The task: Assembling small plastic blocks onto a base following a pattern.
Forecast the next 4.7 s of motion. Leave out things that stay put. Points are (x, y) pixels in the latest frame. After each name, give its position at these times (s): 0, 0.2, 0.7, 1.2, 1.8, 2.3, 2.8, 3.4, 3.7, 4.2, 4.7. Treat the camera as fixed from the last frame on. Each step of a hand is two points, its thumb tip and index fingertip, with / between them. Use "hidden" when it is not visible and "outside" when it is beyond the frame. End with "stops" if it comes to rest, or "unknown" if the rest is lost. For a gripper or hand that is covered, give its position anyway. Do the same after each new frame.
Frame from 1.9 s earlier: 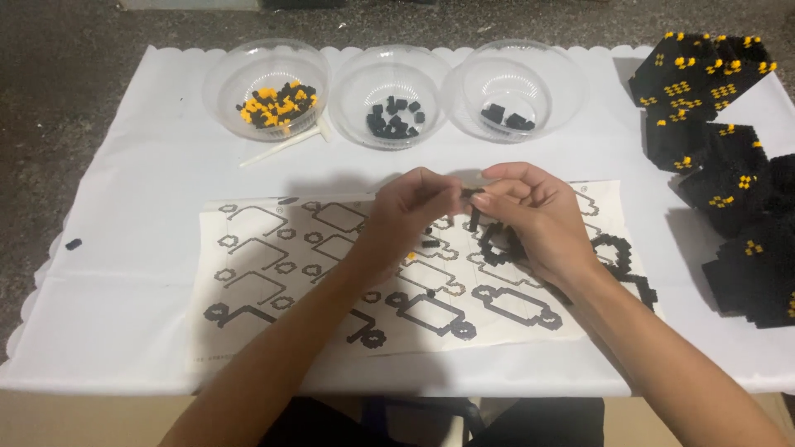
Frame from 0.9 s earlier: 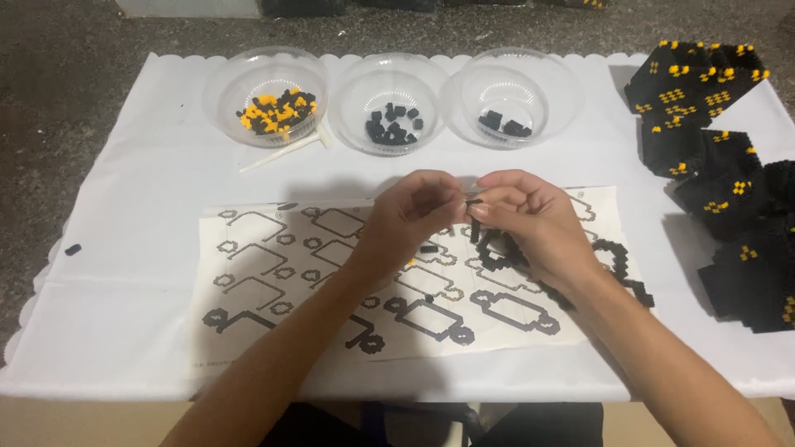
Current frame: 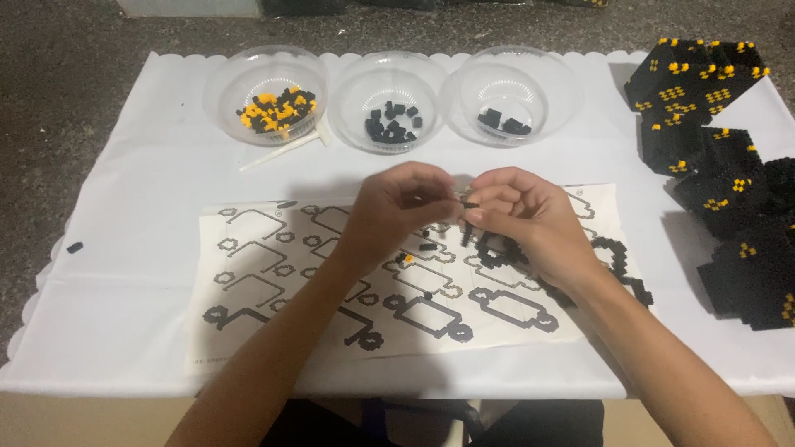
small black block strip: (468, 221) (465, 213) (456, 212) (473, 203) (463, 213) (457, 199) stops
left hand: (455, 209)/(456, 193) (455, 194)/(460, 181) (456, 186)/(458, 182) (422, 212)/(425, 199) (453, 202)/(459, 185) (442, 182)/(452, 176) (449, 196)/(456, 186) (448, 196)/(454, 183) (448, 192)/(454, 180) (454, 198)/(462, 186) (454, 201)/(460, 191)
right hand: (470, 219)/(467, 188) (471, 212)/(471, 182) (465, 209)/(474, 186) (476, 202)/(483, 176) (465, 214)/(473, 186) (452, 218)/(449, 209) (451, 223)/(447, 218) (451, 219)/(446, 218) (454, 218)/(444, 212) (456, 218)/(442, 216) (458, 219)/(446, 227)

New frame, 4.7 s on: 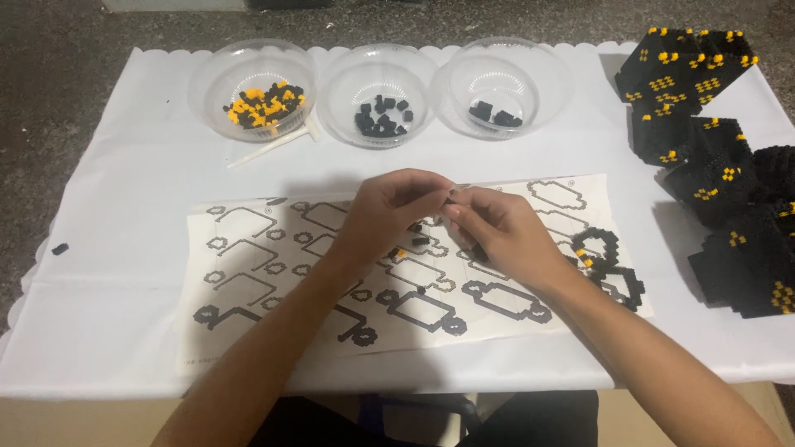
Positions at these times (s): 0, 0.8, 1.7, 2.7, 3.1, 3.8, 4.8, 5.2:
small black block strip: (450, 199) (458, 187) (445, 194) (442, 191) (444, 201) hidden (434, 222) (433, 223)
left hand: (444, 195)/(450, 186) (412, 176)/(416, 153) (435, 185)/(443, 186) (428, 177)/(438, 177) (437, 194)/(446, 191) (440, 201)/(450, 208) (382, 223)/(395, 207) (382, 225)/(394, 212)
right hand: (449, 214)/(437, 222) (457, 196)/(444, 208) (448, 205)/(437, 186) (452, 206)/(437, 202) (449, 215)/(439, 214) (431, 222)/(420, 221) (438, 233)/(428, 219) (441, 235)/(430, 221)

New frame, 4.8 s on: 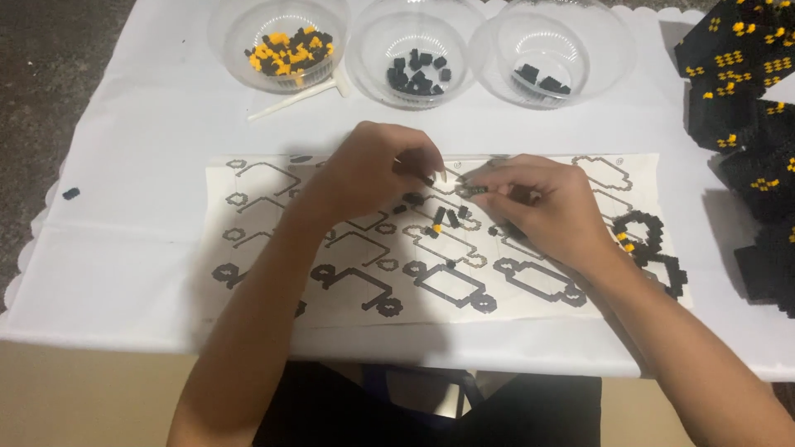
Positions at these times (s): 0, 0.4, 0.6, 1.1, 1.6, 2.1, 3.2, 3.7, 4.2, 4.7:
small black block strip: (476, 190) (475, 192) (475, 192) (471, 193) (459, 199) (462, 196) hidden hidden hidden hidden
left hand: (417, 187)/(433, 172) (417, 190)/(432, 176) (406, 202)/(423, 191) (411, 190)/(426, 175) (413, 189)/(428, 178) (422, 171)/(434, 176) (400, 58)/(427, 59) (482, 82)/(481, 70) (507, 169)/(508, 154) (488, 162)/(497, 137)
right hand: (479, 203)/(469, 187) (482, 204)/(471, 189) (482, 204)/(472, 188) (479, 204)/(470, 190) (473, 208)/(460, 196) (473, 207)/(461, 192) (522, 156)/(511, 140) (528, 139)/(518, 128) (491, 188)/(495, 191) (508, 185)/(493, 177)

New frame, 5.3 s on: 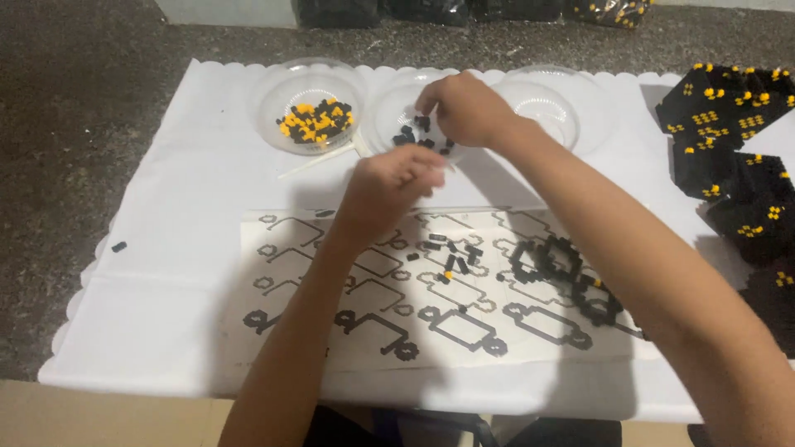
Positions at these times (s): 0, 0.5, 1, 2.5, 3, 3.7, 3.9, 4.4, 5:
black block ring with yellow studs: (532, 261) (532, 261) (532, 261) (502, 236) (494, 217) (498, 210) (499, 210) (506, 212) (505, 212)
left hand: (434, 171)/(442, 164) (377, 123)/(383, 116) (392, 129)/(397, 127) (415, 143)/(419, 144) (478, 198)/(483, 187) (484, 204)/(489, 178) (489, 205)/(489, 182) (501, 213)/(490, 188) (506, 204)/(483, 175)
right hand: (457, 109)/(420, 116) (445, 110)/(415, 113) (470, 111)/(459, 104) (500, 245)/(490, 223) (504, 210)/(493, 200) (508, 206)/(495, 195) (510, 201)/(496, 198) (510, 198)/(500, 196) (516, 194)/(495, 202)

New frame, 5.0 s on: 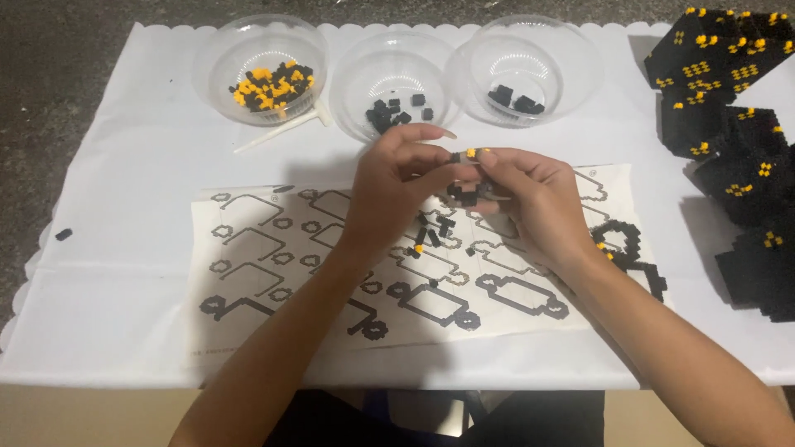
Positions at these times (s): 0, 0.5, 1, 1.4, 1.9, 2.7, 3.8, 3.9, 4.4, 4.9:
black block ring with yellow studs: (471, 178) (471, 177) (468, 177) (472, 176) (496, 158) (496, 158) (501, 153) (501, 153) (511, 144) (462, 194)
stepped black block segment: hidden hidden hidden hidden hidden hidden hidden hidden (446, 166) (419, 168)
left hand: (468, 169)/(446, 137) (461, 163)/(442, 133) (459, 162)/(442, 130) (451, 163)/(445, 138) (479, 195)/(474, 172) (480, 183)/(474, 173) (480, 175)/(476, 159) (482, 174)/(478, 158) (465, 159)/(450, 146) (427, 131)/(416, 121)
right hand: (481, 157)/(460, 167) (483, 158)/(465, 166) (482, 162)/(464, 167) (485, 160)/(468, 163) (501, 144)/(486, 144) (504, 150)/(487, 150) (516, 142)/(492, 139) (515, 142)/(491, 141) (524, 136)/(493, 133) (463, 204)/(454, 202)

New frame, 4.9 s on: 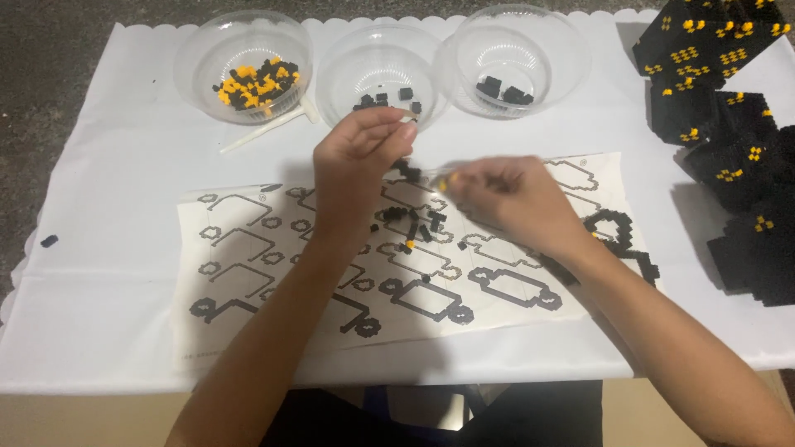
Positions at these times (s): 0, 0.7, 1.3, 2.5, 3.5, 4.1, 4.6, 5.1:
black block ring with yellow studs: (450, 186) (446, 222) stops
stepped black block segment: (405, 161) (452, 157) (474, 155) (466, 173) (469, 158) (465, 152) (469, 150) (462, 156)
left hand: (412, 123)/(401, 113) (428, 133)/(427, 129) (448, 157)/(443, 142) (448, 182)/(444, 153) (441, 159)/(445, 151) (436, 153)/(430, 141) (424, 149)/(434, 143) (446, 155)/(440, 145)
right hand: (451, 196)/(442, 195) (460, 172)/(443, 175) (456, 177)/(463, 146) (453, 205)/(456, 148) (461, 174)/(456, 159) (463, 174)/(455, 158) (465, 172)/(463, 139) (468, 165)/(458, 152)

